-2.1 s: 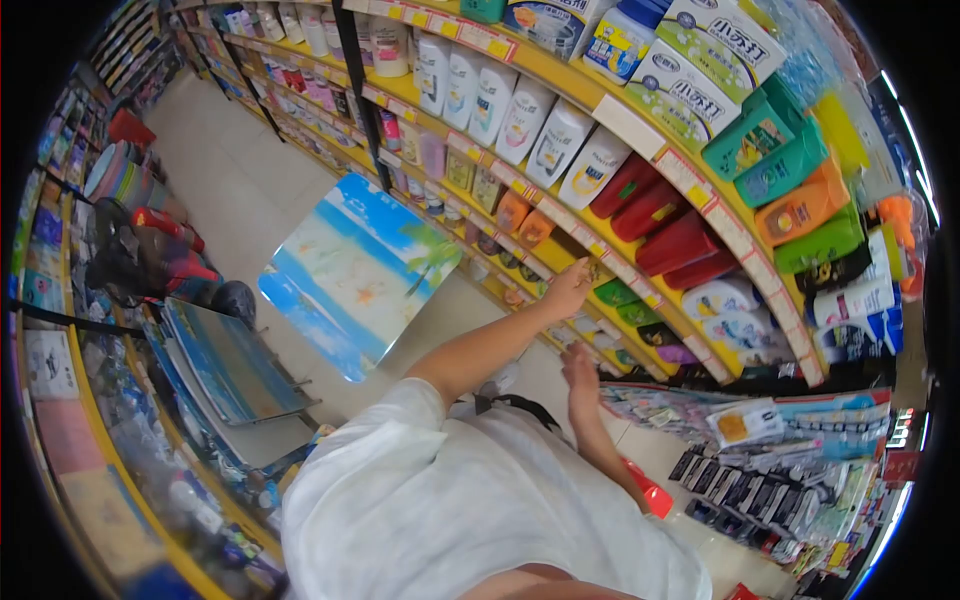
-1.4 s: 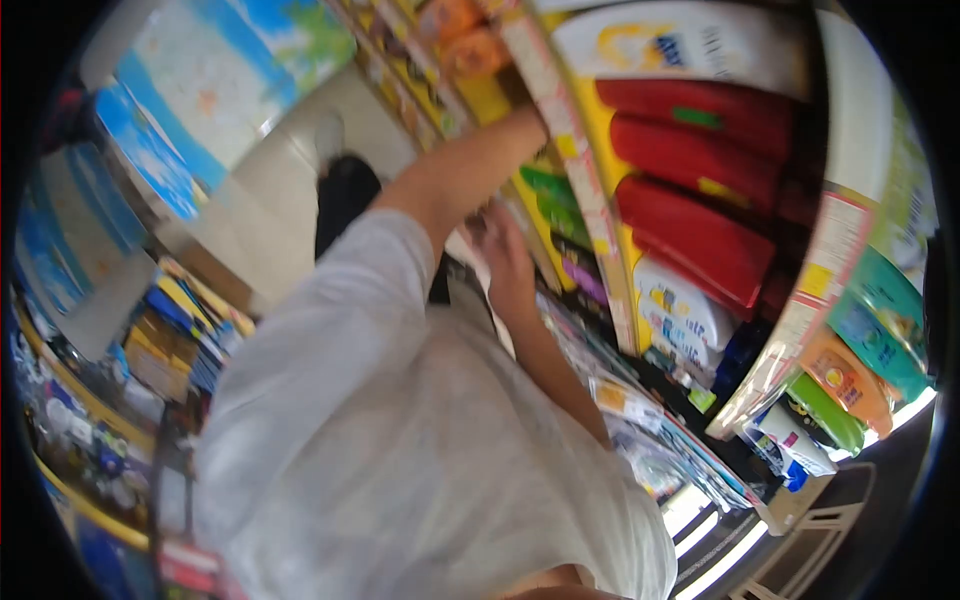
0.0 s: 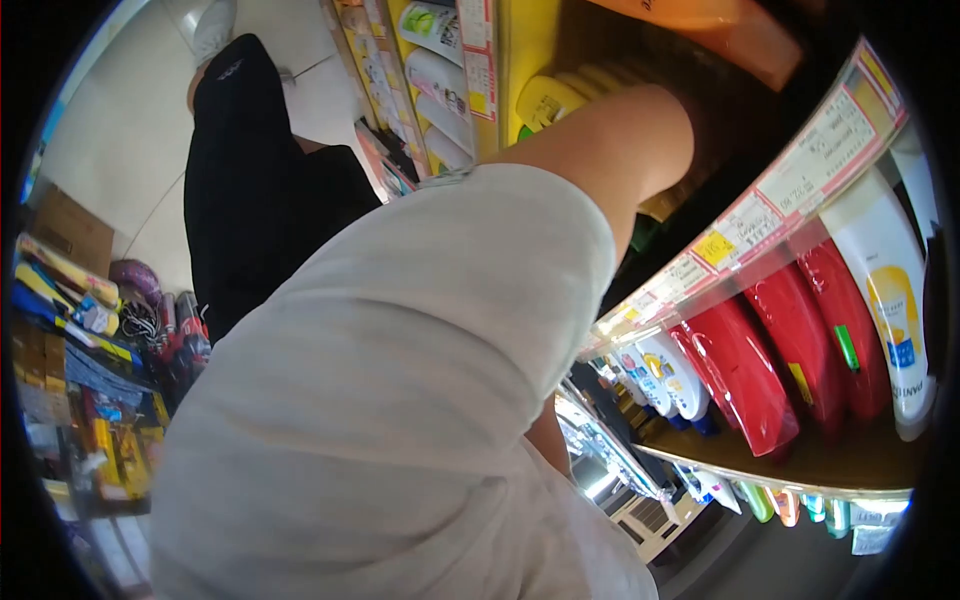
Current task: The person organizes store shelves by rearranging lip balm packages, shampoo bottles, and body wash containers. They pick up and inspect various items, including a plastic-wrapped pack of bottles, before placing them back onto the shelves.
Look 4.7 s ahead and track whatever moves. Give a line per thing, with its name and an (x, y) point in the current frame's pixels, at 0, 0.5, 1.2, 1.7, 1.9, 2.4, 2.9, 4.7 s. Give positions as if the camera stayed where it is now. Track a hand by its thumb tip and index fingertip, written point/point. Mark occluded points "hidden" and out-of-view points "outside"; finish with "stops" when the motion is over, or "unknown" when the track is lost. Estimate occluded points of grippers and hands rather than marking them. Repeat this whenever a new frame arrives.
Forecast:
left hand: (703, 138)/(704, 140) (702, 149)/(705, 164) (725, 142)/(729, 167) (748, 119)/(753, 151) (757, 111)/(763, 145) (771, 100)/(782, 142) (779, 109)/(777, 149) (708, 189)/(726, 158)
right hand: (544, 257)/(556, 222) (553, 244)/(575, 207) (572, 234)/(589, 194) (560, 238)/(567, 194) (552, 235)/(555, 187) (531, 238)/(524, 189) (498, 240)/(481, 201) (530, 238)/(518, 201)

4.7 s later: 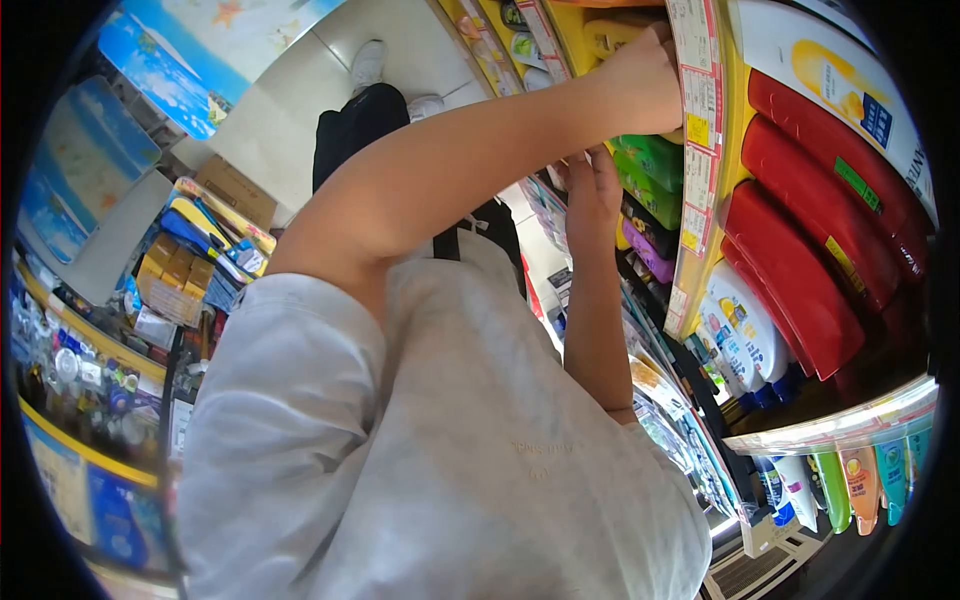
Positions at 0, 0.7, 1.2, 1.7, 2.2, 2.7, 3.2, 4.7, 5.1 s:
left hand: (695, 99)/(711, 79) (407, 189)/(411, 164) (131, 259)/(146, 260) (109, 309)/(111, 298) (32, 263)/(34, 264) unknown
right hand: (574, 149)/(567, 131) (480, 194)/(506, 171) (185, 325)/(196, 319) (138, 332)/(151, 333) (59, 213)/(73, 207) unknown

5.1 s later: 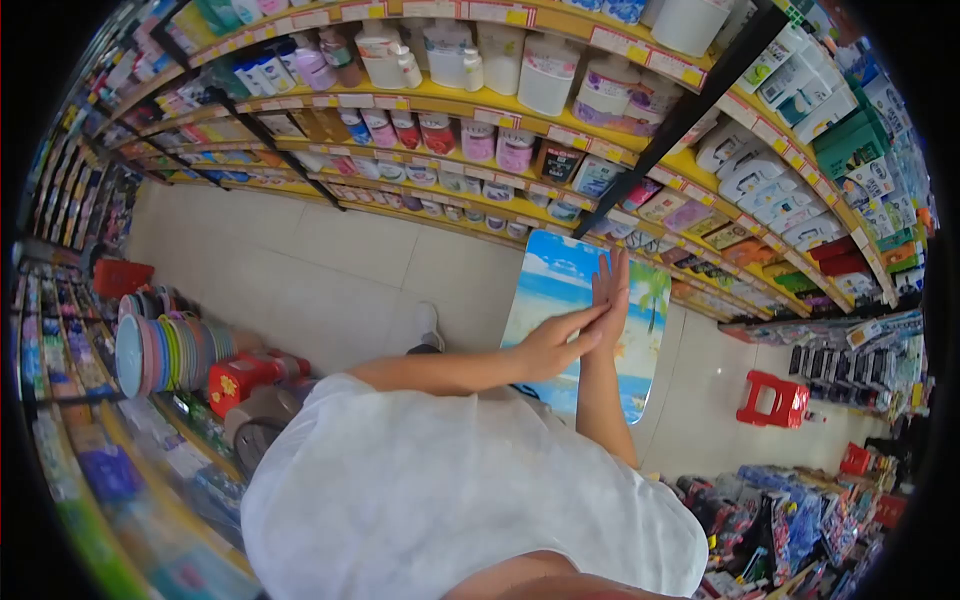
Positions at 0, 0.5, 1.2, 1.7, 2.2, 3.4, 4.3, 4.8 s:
white pump bottle with blue flower label and attached mini bottle: (450, 57) (450, 57) (450, 57) (457, 66) (442, 62) (438, 59) (418, 60) (418, 66)
white pump bottle with red-orange label and attached mini bottle: (386, 58) (386, 58) (386, 58) (386, 58) (386, 58) (365, 76) (331, 141) (335, 153)
left hand: (595, 340)/(605, 307) (452, 205)/(462, 195) (426, 137)/(426, 126) (467, 37)/(455, 27) (456, 61)/(429, 40) (363, 65)/(342, 54) (296, 138)/(287, 139) (292, 143)/(294, 145)
right hand: (626, 282)/(623, 250) (458, 165)/(467, 155) (494, 125)/(491, 128) (501, 84)/(496, 85) (455, 75)/(468, 50) (421, 69)/(450, 47) (409, 53)/(434, 43) (426, 85)/(456, 64)

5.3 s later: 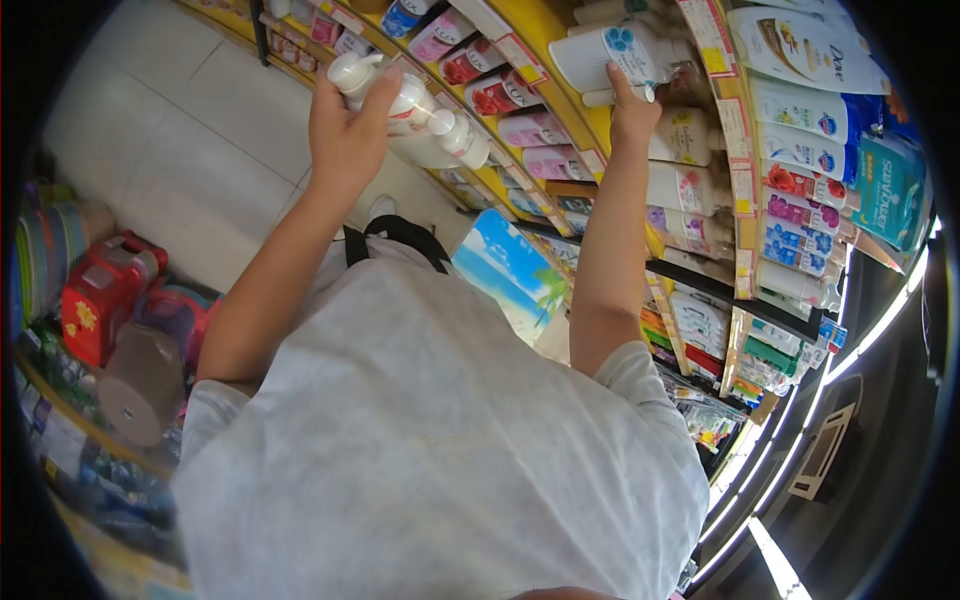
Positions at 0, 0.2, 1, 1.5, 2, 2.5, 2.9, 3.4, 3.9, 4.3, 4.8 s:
white pump bottle with blue flower label and attached mini bottle: (607, 60) (606, 54) (594, 46) (592, 46) (610, 38) (612, 55) stops
white pump bottle with red-orange label and attached mini bottle: (413, 114) (417, 112) (449, 103) (476, 118) (468, 134) (473, 127) (539, 157) (594, 109) (568, 117) (549, 135) (544, 141)
white pump bottle with yellow-green label: (678, 136) (678, 136) (678, 136) (678, 136) (678, 136) (678, 136) (678, 136) (665, 147) (667, 148) (633, 144) (632, 151)
left hand: (395, 70)/(376, 63) (399, 67)/(379, 61) (435, 47)/(416, 40) (467, 49)/(449, 49) (464, 76)/(446, 67) (477, 74)/(455, 67) (569, 116)/(547, 99) (640, 71)/(614, 42) (607, 75)/(577, 47) (584, 94)/(558, 71) (575, 112)/(551, 90)
right hand: (608, 63)/(628, 62) (606, 52)/(626, 56) (607, 48)/(607, 51) (601, 47)/(614, 45) (594, 58)/(640, 59) (583, 126)/(611, 113) (634, 187)/(641, 183) (703, 140)/(722, 136) (678, 158)/(706, 151) (620, 164)/(662, 149) (612, 173)/(649, 165)

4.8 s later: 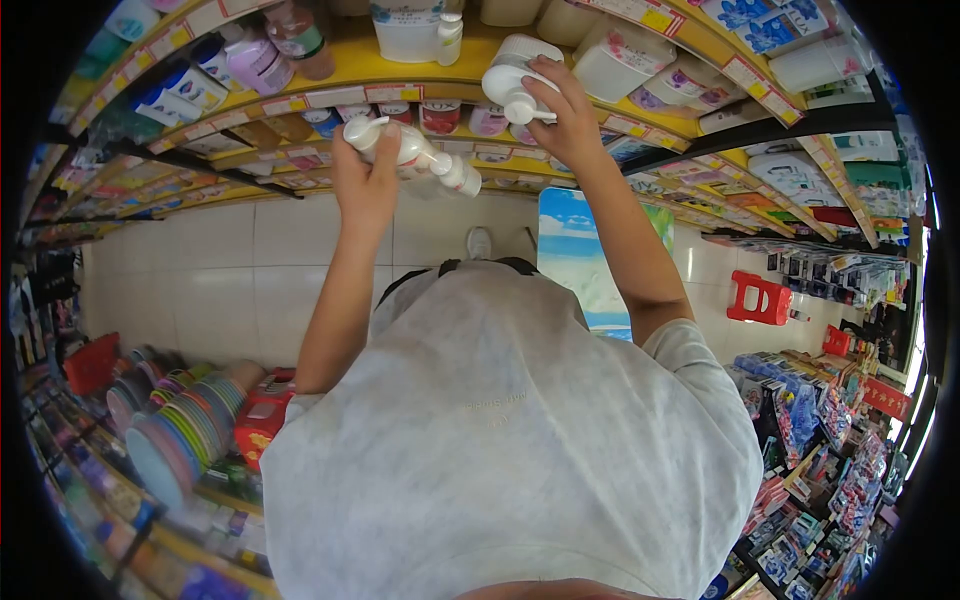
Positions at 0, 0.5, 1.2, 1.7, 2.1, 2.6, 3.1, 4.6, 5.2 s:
white pump bottle with red-orange label and attached mini bottle: (415, 156) (419, 152) (418, 151) (410, 158) (404, 173) (426, 182) (409, 210) (423, 216) (426, 206)
white pump bottle with yellow-green label: (521, 76) (522, 67) (522, 40) (519, 40) (523, 48) (513, 40) (520, 46) (541, 34) (541, 34)
plastic-wrapped twin pack of white bottles with pink flowers: (621, 63) (621, 63) (621, 63) (621, 63) (621, 63) (621, 63) (621, 63) (633, 65) (614, 124)
left hand: (392, 126)/(376, 124) (401, 125)/(384, 121) (394, 124)/(380, 117) (385, 130)/(372, 124) (381, 147)/(368, 140) (410, 162)/(394, 153) (409, 199)/(387, 189) (420, 204)/(400, 193) (429, 199)/(409, 181)
right hand: (522, 112)/(522, 81) (521, 94)/(534, 67) (515, 62)/(549, 30) (509, 58)/(539, 25) (537, 9)/outside (530, 29)/(548, 18) (532, 64)/(553, 24) (603, 44)/(667, 53) (577, 137)/(653, 124)

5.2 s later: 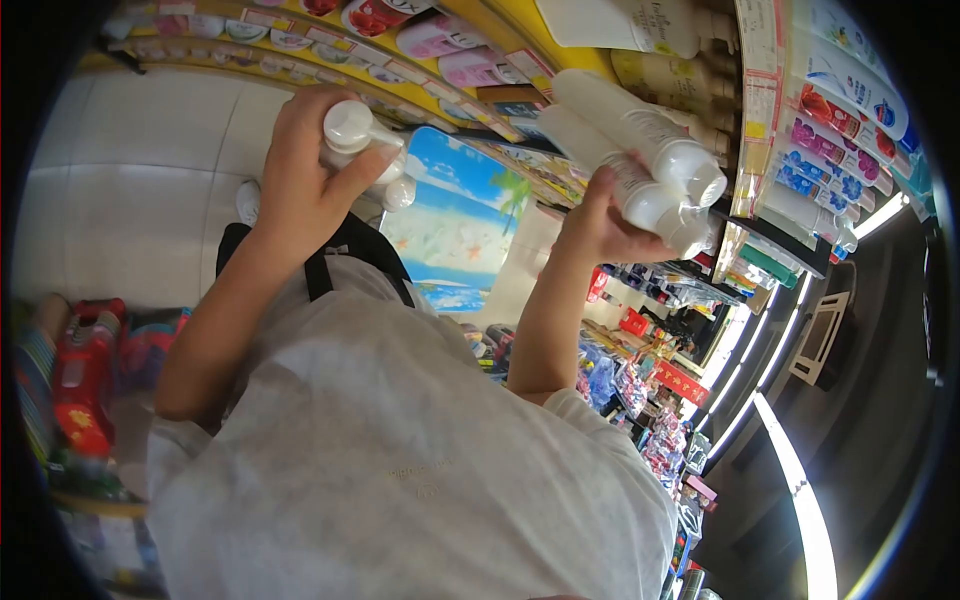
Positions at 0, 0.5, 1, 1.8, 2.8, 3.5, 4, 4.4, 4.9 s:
white pump bottle with red-orange label and attached mini bottle: (367, 157) (433, 202) (684, 19) outside outside hidden hidden hidden hidden
white pump bottle with yellow-green label: (622, 22) (622, 22) (622, 22) (622, 22) (622, 22) (622, 22) (622, 22) (626, 20) (636, 67)
plastic-wrapped twin pack of white bottles with pink flowers: (630, 157) (555, 164) (546, 157) (549, 97) (532, 91) (527, 89) (488, 80) (431, 104) (420, 122)
left hand: (374, 146)/(356, 107) (433, 171)/(410, 121) outside unknown
right hand: (608, 163)/(693, 207) (549, 193)/(641, 195) (541, 195)/(633, 179) (557, 126)/(636, 113) (541, 120)/(622, 99) (533, 122)/(618, 95) (582, 101)/(608, 58) (642, 19)/(675, 26) (643, 73)/(648, 75)

